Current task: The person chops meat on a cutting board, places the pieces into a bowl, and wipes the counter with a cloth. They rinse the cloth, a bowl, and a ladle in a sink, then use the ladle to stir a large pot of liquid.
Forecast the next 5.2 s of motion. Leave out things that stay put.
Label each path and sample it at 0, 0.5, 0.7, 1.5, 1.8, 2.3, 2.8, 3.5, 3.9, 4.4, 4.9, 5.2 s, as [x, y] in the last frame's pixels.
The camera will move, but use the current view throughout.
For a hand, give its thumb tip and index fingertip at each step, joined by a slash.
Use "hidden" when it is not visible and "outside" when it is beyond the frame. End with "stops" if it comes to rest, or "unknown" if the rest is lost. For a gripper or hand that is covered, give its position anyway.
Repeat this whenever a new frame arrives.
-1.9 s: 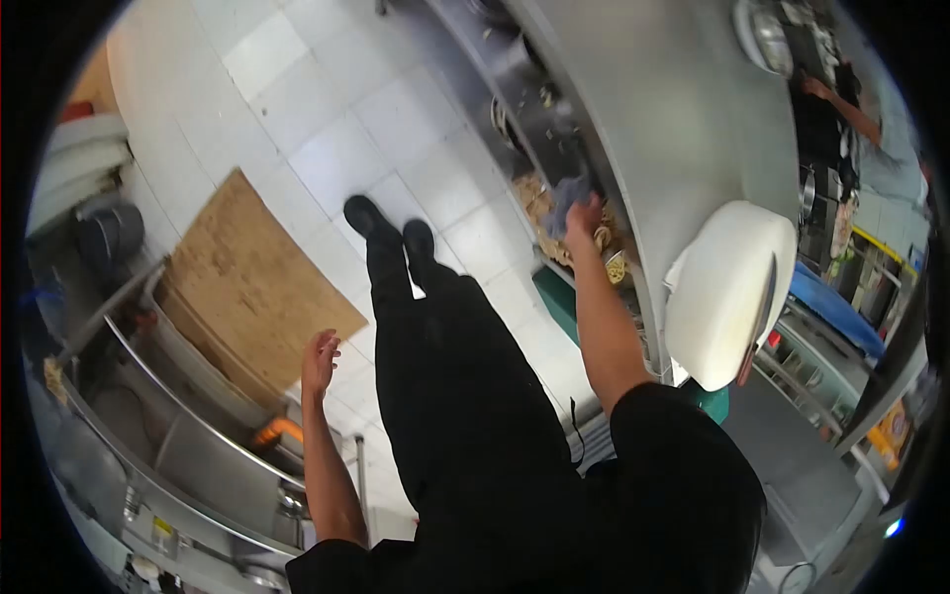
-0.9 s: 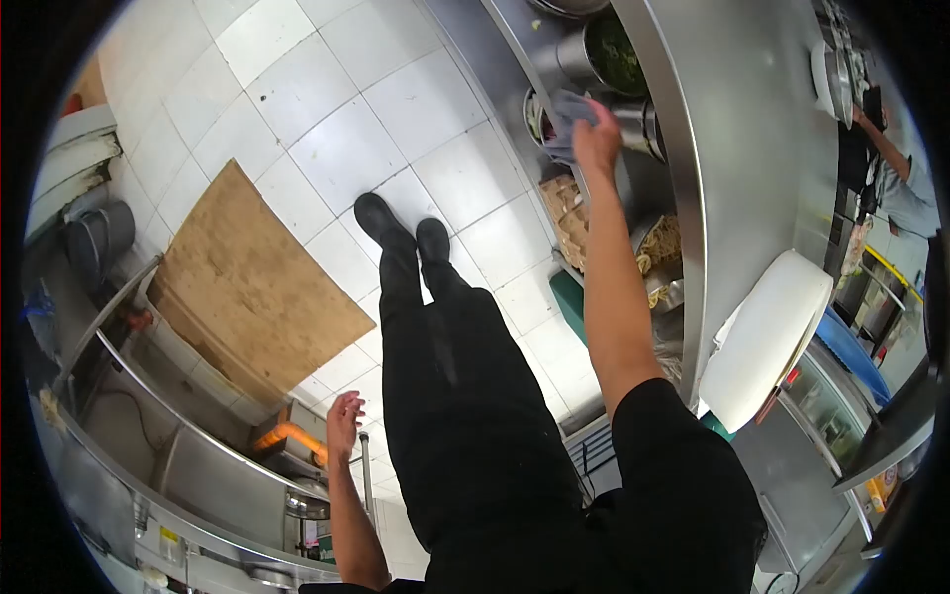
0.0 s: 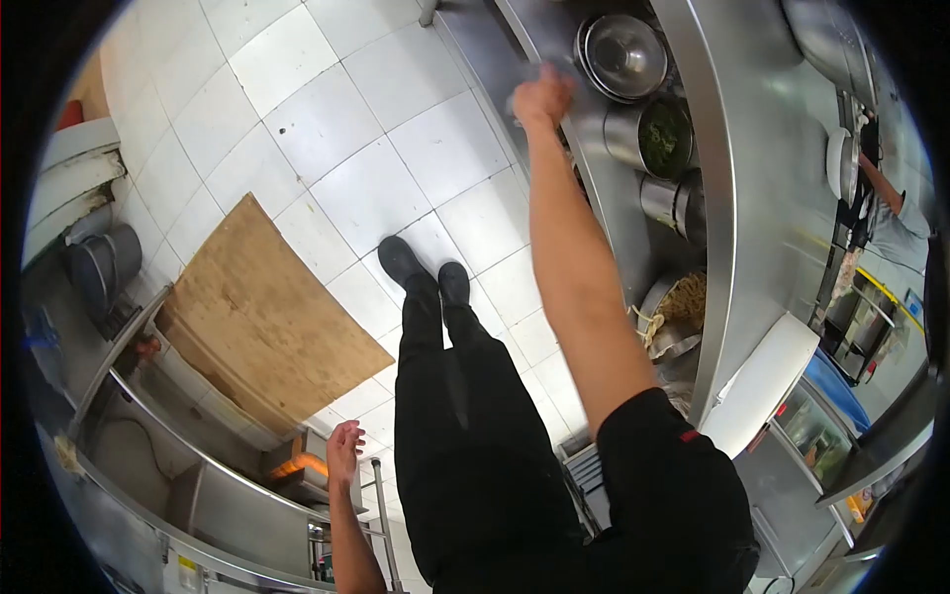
blue-grey cloth: [534, 92] [541, 68] [520, 29] [632, 274] [576, 324] [641, 256] [641, 256] [639, 248] [518, 372] [316, 504] [164, 560] [247, 587]
left hand: [354, 427]/[359, 424] [347, 435]/[352, 433] [359, 438]/[364, 435] [368, 437]/[370, 432] [406, 445]/[404, 440] [431, 473]/[430, 467] [437, 475]/[436, 469] [429, 481]/[427, 475] [413, 504]/[413, 496] [353, 535]/[351, 529] [325, 545]/[326, 538] outside
right hand: [536, 92]/[552, 75] [521, 60]/[571, 63] [490, 27]/[517, 16] [616, 293]/[628, 281] [596, 328]/[595, 317] [632, 322]/[631, 317] [670, 318]/[678, 306] [623, 255]/[637, 236] [523, 369]/[512, 358] [303, 490]/[298, 500] [178, 559]/[163, 555] [246, 587]/[241, 583]

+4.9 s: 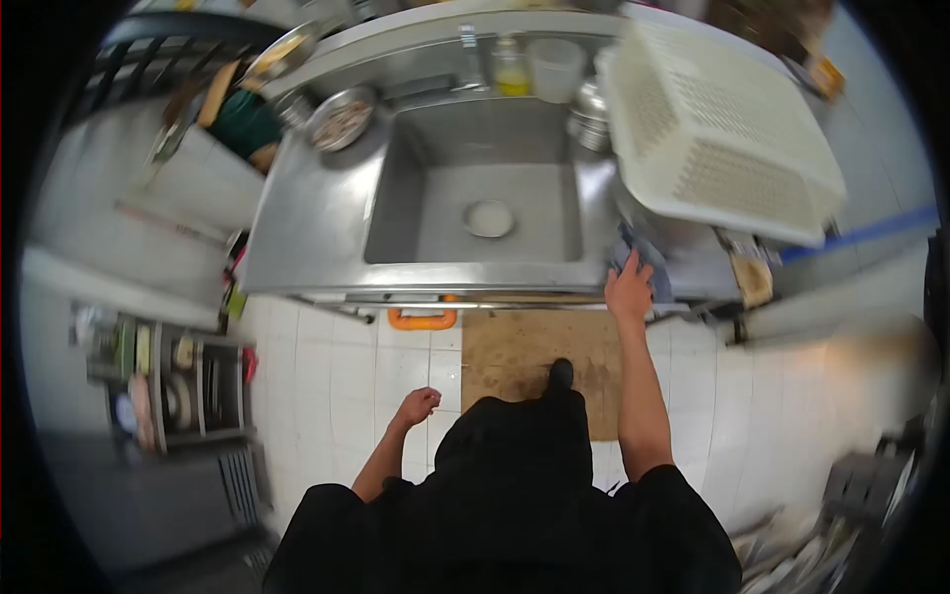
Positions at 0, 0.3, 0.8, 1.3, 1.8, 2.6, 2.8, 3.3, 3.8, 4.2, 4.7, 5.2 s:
blue-grey cloth: [638, 260] [457, 211] [288, 251] [299, 170] [358, 230] [379, 164] [348, 185] [382, 128] [358, 221] [471, 258] [638, 262] [453, 244]
left hand: [436, 398]/[438, 398] [422, 325]/[422, 319] [300, 238]/[277, 246] [295, 174]/[298, 166] [367, 247]/[365, 231] [383, 187]/[382, 170] [351, 197]/[347, 181] [393, 134]/[382, 119] [347, 232]/[358, 223] [474, 255]/[471, 239] [571, 261]/[582, 209] [432, 224]/[437, 213]
right hand: [614, 275]/[635, 256] [464, 221]/[468, 211] [458, 217]/[459, 205] [506, 250]/[505, 250] [507, 251]/[508, 252] [505, 251]/[505, 252] [505, 251]/[505, 250] [504, 247]/[505, 248] [508, 246]/[508, 244] [538, 267]/[545, 253] [649, 261]/[659, 246] [470, 238]/[480, 230]

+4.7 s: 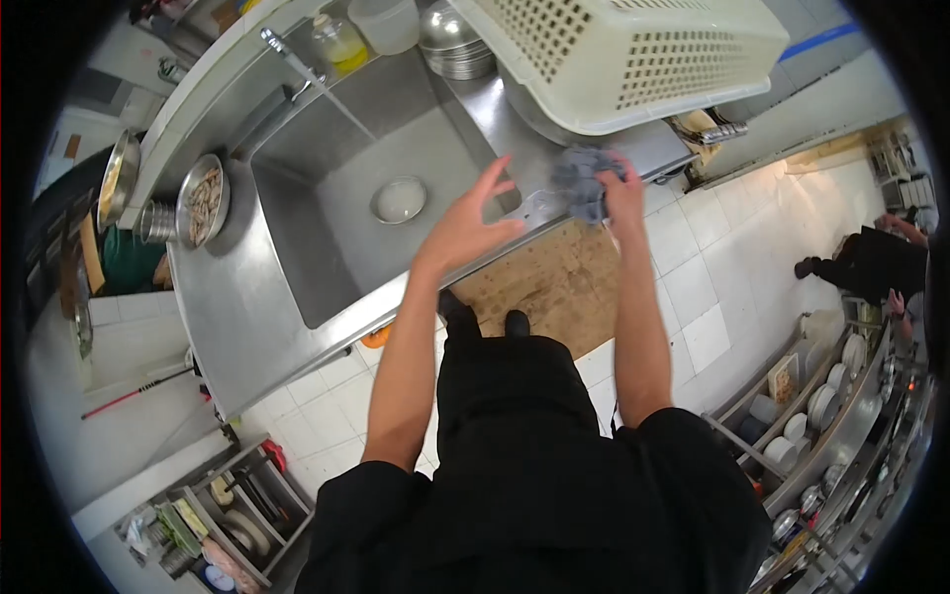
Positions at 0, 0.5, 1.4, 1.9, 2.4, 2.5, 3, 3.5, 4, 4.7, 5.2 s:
blue-grey cloth: [583, 181] [381, 264] [419, 102] [319, 111] [355, 106] [338, 118] [313, 113] [350, 88] [341, 104] [308, 150] [351, 99]
left hand: [519, 229]/[499, 162] [348, 270]/[345, 254] [313, 194]/[321, 189] [325, 110]/[325, 99] [336, 100]/[343, 95] [325, 116]/[333, 109] [321, 116]/[311, 103] [346, 79]/[355, 71] [325, 115]/[329, 107] [280, 158]/[275, 152] [350, 103]/[350, 82]
right hand: [594, 174]/[597, 152] [394, 248]/[399, 233] [418, 102]/[427, 97] [312, 93]/[310, 84] [333, 85]/[334, 76] [336, 98]/[333, 91] [304, 97]/[307, 95] [334, 61]/[336, 53] [320, 83]/[326, 80] [324, 150]/[332, 143] [333, 93]/[332, 79]

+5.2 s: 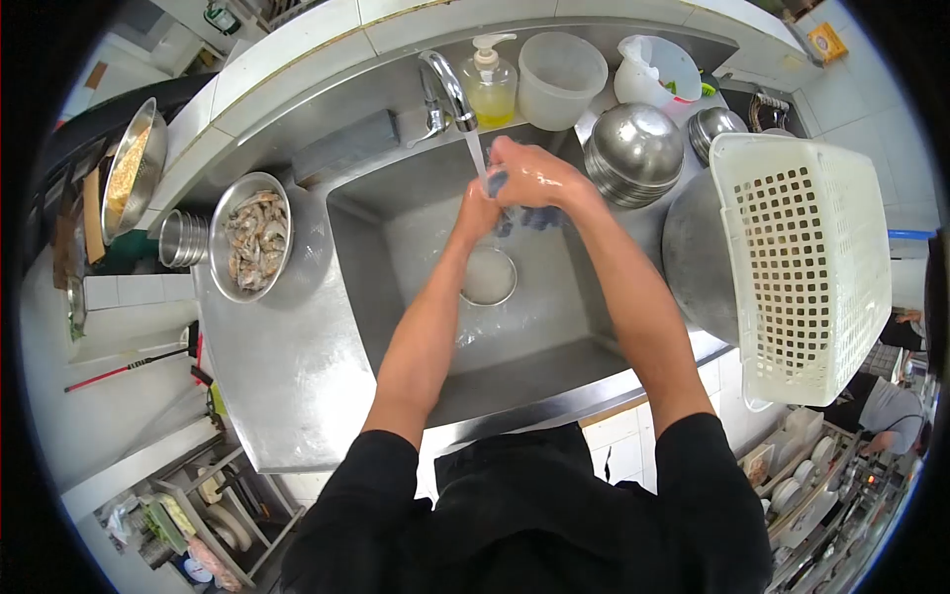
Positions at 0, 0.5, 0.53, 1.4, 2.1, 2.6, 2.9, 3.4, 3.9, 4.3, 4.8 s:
blue-grey cloth: [512, 202] [465, 195] [456, 201] [533, 226] [467, 229] [466, 195] [539, 188] [498, 266] [370, 320] [301, 398] [301, 398]
small steel bowl: [487, 276] [487, 276] [487, 276] [487, 276] [487, 276] [487, 276] [487, 276] [487, 276] [487, 276] [481, 274] [467, 226]
left hand: [500, 196]/[507, 169] [461, 184]/[459, 171] [451, 194]/[447, 181] [517, 238]/[543, 198] [491, 222]/[493, 197] [476, 228]/[487, 189] [527, 187]/[536, 178] [505, 275]/[506, 260] [384, 349]/[365, 334] [326, 424]/[287, 427] [408, 307]/[399, 294]
right hand: [503, 198]/[496, 166] [477, 212]/[480, 191] [473, 210]/[476, 193] [518, 215]/[512, 207] [484, 211]/[484, 199] [468, 215]/[469, 214] [516, 210]/[525, 205] [501, 270]/[497, 258] [464, 210]/[467, 201] [497, 276]/[507, 271] [502, 228]/[501, 221]

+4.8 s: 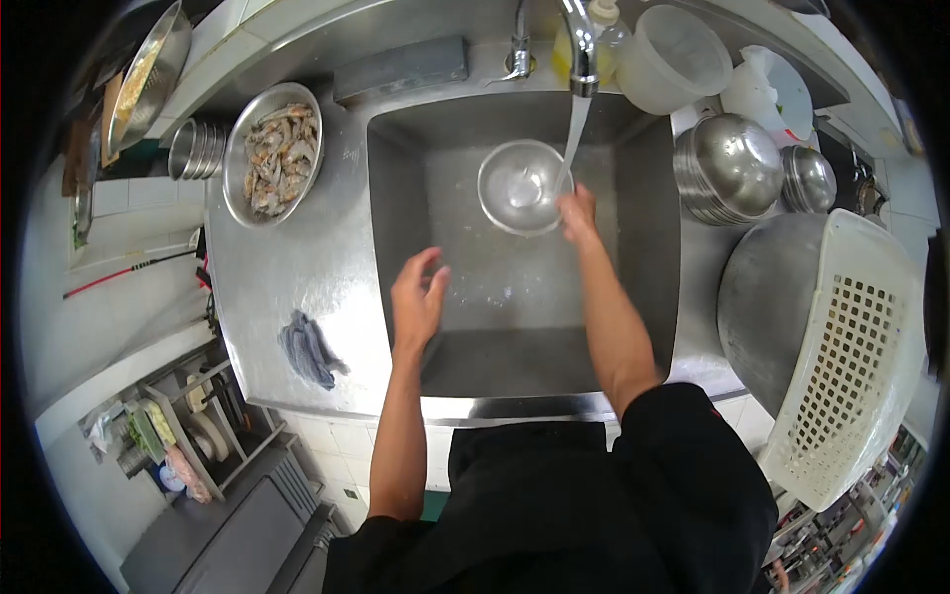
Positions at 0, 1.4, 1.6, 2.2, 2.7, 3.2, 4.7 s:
small steel bowl: [524, 187] [535, 188] [532, 159] [735, 145] [729, 169] [736, 173] [736, 173]
curved chrome faucet spout: [579, 30] [579, 30] [579, 30] [579, 30] [579, 30] [526, 37] [542, 6]
left hand: [442, 272]/[434, 252] [495, 168]/[513, 188] [492, 153]/[521, 155] [687, 109]/[695, 104] [474, 143]/[476, 128] [408, 196]/[409, 184] [408, 194]/[407, 191]
right hand: [560, 196]/[561, 188] [532, 191]/[536, 184] [548, 126]/[553, 120] [726, 152]/[766, 136] [728, 158]/[762, 154] [535, 51]/[555, 52] [502, 277]/[500, 276]

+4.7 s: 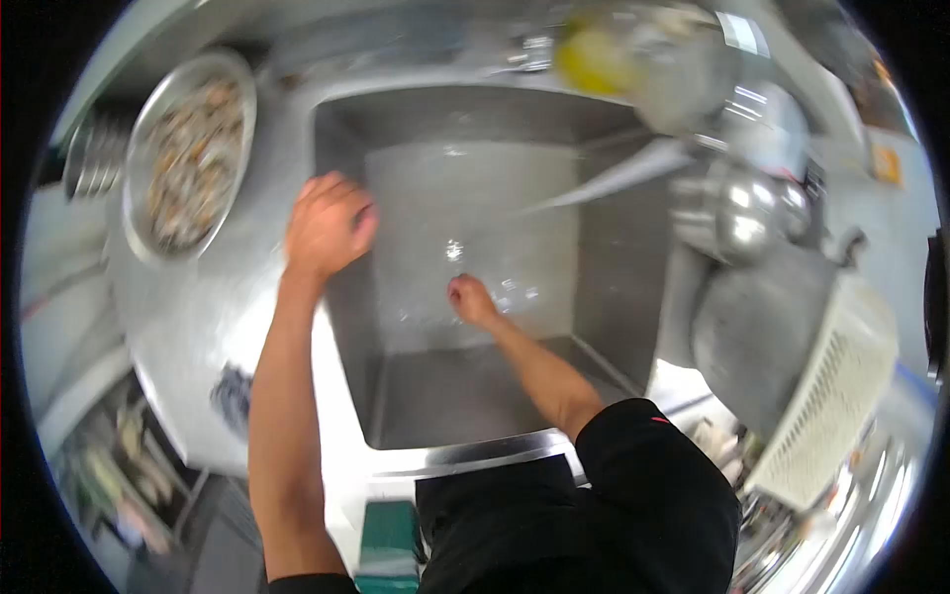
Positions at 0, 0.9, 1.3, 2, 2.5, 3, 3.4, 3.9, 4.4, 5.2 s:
left hand: [368, 213]/[365, 208] [367, 216]/[363, 215] [368, 214]/[364, 212] [365, 215]/[363, 211] [362, 213]/[359, 213] [361, 214]/[359, 211] [360, 215]/[358, 213] [359, 213]/[355, 215] [360, 214]/[357, 213] [537, 177]/[558, 179]
right hand: [456, 294]/[454, 293] [777, 110]/[782, 108] [784, 121]/[783, 119] [479, 228]/[479, 230] [471, 249]/[474, 249] [473, 247]/[476, 247] [481, 199]/[482, 197] [470, 246]/[473, 248] [491, 200]/[490, 202] [570, 203]/[549, 179]

